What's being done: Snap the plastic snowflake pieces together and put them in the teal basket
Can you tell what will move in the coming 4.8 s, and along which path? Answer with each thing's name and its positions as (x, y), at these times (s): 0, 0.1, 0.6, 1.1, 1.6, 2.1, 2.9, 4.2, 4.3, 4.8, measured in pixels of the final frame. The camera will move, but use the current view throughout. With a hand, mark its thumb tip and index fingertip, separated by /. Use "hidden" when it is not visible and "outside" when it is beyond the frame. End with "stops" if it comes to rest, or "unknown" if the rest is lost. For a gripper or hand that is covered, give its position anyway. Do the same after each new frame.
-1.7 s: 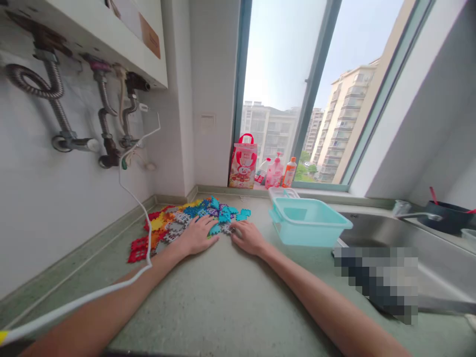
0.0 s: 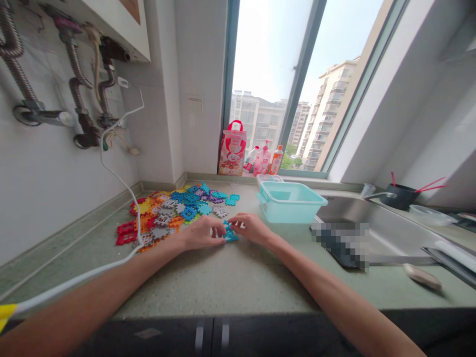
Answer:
teal snowflake piece: hidden hidden hidden hidden (207, 210) (207, 207) (227, 224) hidden hidden hidden
teal snowflake piece: (231, 202) (231, 202) (231, 202) (231, 202) (231, 202) (231, 202) (231, 202) (242, 215) (243, 214) (247, 214)
left hand: (224, 241)/(223, 238) (223, 241)/(222, 240) (224, 240)/(222, 240) (212, 217)/(212, 211) (210, 216)/(204, 210) (208, 212)/(207, 203) (223, 227)/(224, 219) (218, 229)/(216, 231) (218, 229)/(217, 230) (221, 225)/(219, 222)
right hand: (230, 227)/(226, 224) (230, 228)/(226, 224) (231, 226)/(230, 229) (230, 227)/(229, 228) (241, 219)/(237, 220) (242, 218)/(237, 213) (229, 222)/(229, 222) (244, 220)/(242, 211) (244, 220)/(241, 210) (247, 218)/(240, 208)

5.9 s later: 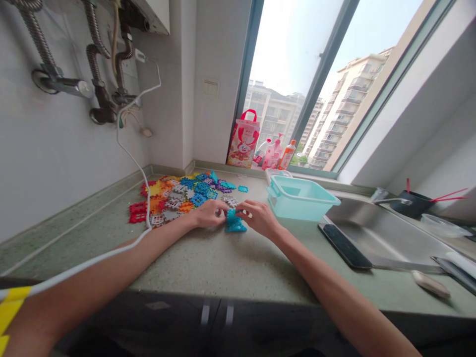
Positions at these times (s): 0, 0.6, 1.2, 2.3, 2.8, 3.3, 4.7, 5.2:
small teal rectangular piece: (243, 188) (243, 188) (243, 188) (241, 205) (233, 209) hidden hidden hidden
teal snowflake piece: hidden hidden hidden (230, 187) (230, 187) (230, 187) (252, 193) (234, 208)
left hand: (226, 219)/(232, 220) (231, 219)/(226, 220) (227, 218)/(224, 219) (228, 219)/(227, 215) (224, 216)/(229, 217) (227, 219)/(228, 217) (224, 203)/(229, 204) (225, 207)/(229, 213)
right hand: (237, 213)/(235, 213) (237, 212)/(236, 209) (243, 195)/(245, 188) (240, 206)/(238, 206) (234, 212)/(234, 208) (242, 204)/(241, 198) (251, 189)/(251, 199) (239, 205)/(238, 205)

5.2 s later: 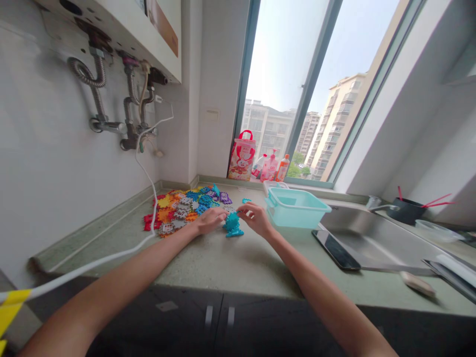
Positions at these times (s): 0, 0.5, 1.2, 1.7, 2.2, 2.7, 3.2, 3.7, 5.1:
small teal rectangular piece: (246, 200) (246, 200) (246, 200) (246, 200) (246, 213) (239, 211) hidden hidden hidden
left hand: (226, 216)/(230, 221) (225, 228)/(229, 225) (224, 229)/(228, 227) (224, 224)/(230, 223) (228, 229)/(232, 219) (229, 231)/(232, 220) (227, 236)/(235, 213) (232, 235)/(236, 220) (232, 238)/(236, 221)
right hand: (237, 213)/(237, 214) (236, 220)/(237, 221) (235, 223)/(238, 222) (249, 211)/(250, 200) (247, 216)/(247, 215) (241, 213)/(237, 208) (238, 222)/(228, 217) (239, 235)/(239, 221) (239, 237)/(238, 216)

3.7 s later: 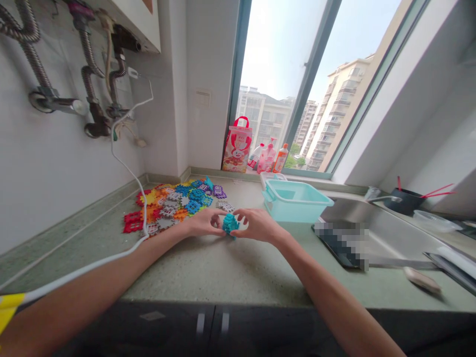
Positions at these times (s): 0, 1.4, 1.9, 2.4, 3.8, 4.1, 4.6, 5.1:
bunch of grey snowflake pieces: (225, 206) (225, 206) (225, 206) (225, 206) (225, 206) (225, 206) (233, 211) (236, 211)
left hand: (226, 235)/(230, 216) (225, 237)/(231, 217) (223, 236)/(230, 214) (225, 237)/(229, 210) (226, 230)/(230, 210) (225, 229)/(229, 214) (193, 205)/(193, 207) (181, 196)/(183, 194)
right hand: (233, 234)/(233, 218) (233, 236)/(233, 212) (233, 237)/(230, 234) (230, 236)/(227, 226) unknown

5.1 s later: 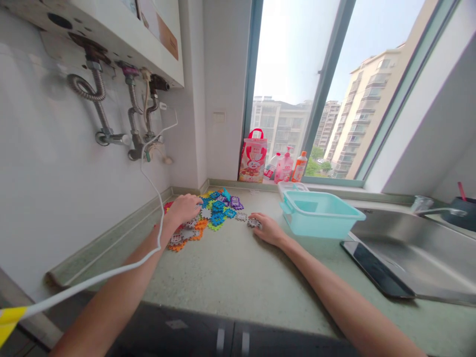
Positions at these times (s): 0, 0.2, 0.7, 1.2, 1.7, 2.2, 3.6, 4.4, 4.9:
bunch of grey snowflake pieces: (254, 223) (255, 224) (256, 223) (256, 224) (245, 216) (246, 216) (257, 246) outside (279, 258)
stack of grey snowflake pieces: hidden (197, 208) (191, 203) (192, 213) (192, 212) (193, 220) (189, 230) (251, 242) (249, 245)
left hand: (202, 208)/(203, 205) (203, 213)/(198, 203) (196, 209)/(198, 199) (195, 223)/(197, 206) (194, 220)/(192, 213) (189, 230)/(194, 216) (191, 241)/(188, 231) (249, 254)/(251, 239) (218, 257)/(219, 236)
right hand: (257, 229)/(247, 219) (253, 227)/(248, 222) (254, 226)/(250, 219) (254, 226)/(250, 221) (240, 218)/(237, 214) (243, 219)/(243, 215) (255, 251)/(253, 244) outside (279, 265)/(274, 253)

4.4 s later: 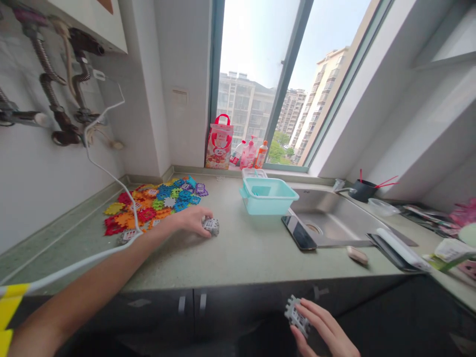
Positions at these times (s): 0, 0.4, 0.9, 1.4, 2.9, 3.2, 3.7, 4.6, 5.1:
bunch of grey snowflake pieces: (297, 315) (230, 237) (213, 214) (210, 226) hidden hidden hidden hidden hidden
cluster of grey snowflake pieces: (128, 237) (128, 237) (127, 237) (128, 237) (209, 229) (215, 222) (210, 221) stops
left hand: (209, 237)/(211, 223) (177, 243)/(179, 225) (128, 247)/(132, 232) (129, 247)/(133, 239) (196, 233)/(206, 225) (208, 224)/(210, 216) (194, 205)/(193, 194) (168, 208)/(168, 201) (174, 208)/(173, 202)
right hand: (297, 323)/(293, 306) (230, 242)/(227, 234) (213, 219)/(211, 213) (210, 233)/(208, 224) (247, 166)/(244, 164) (210, 227)/(207, 215) (248, 194)/(247, 187) (222, 223)/(218, 213) (220, 231)/(216, 223)

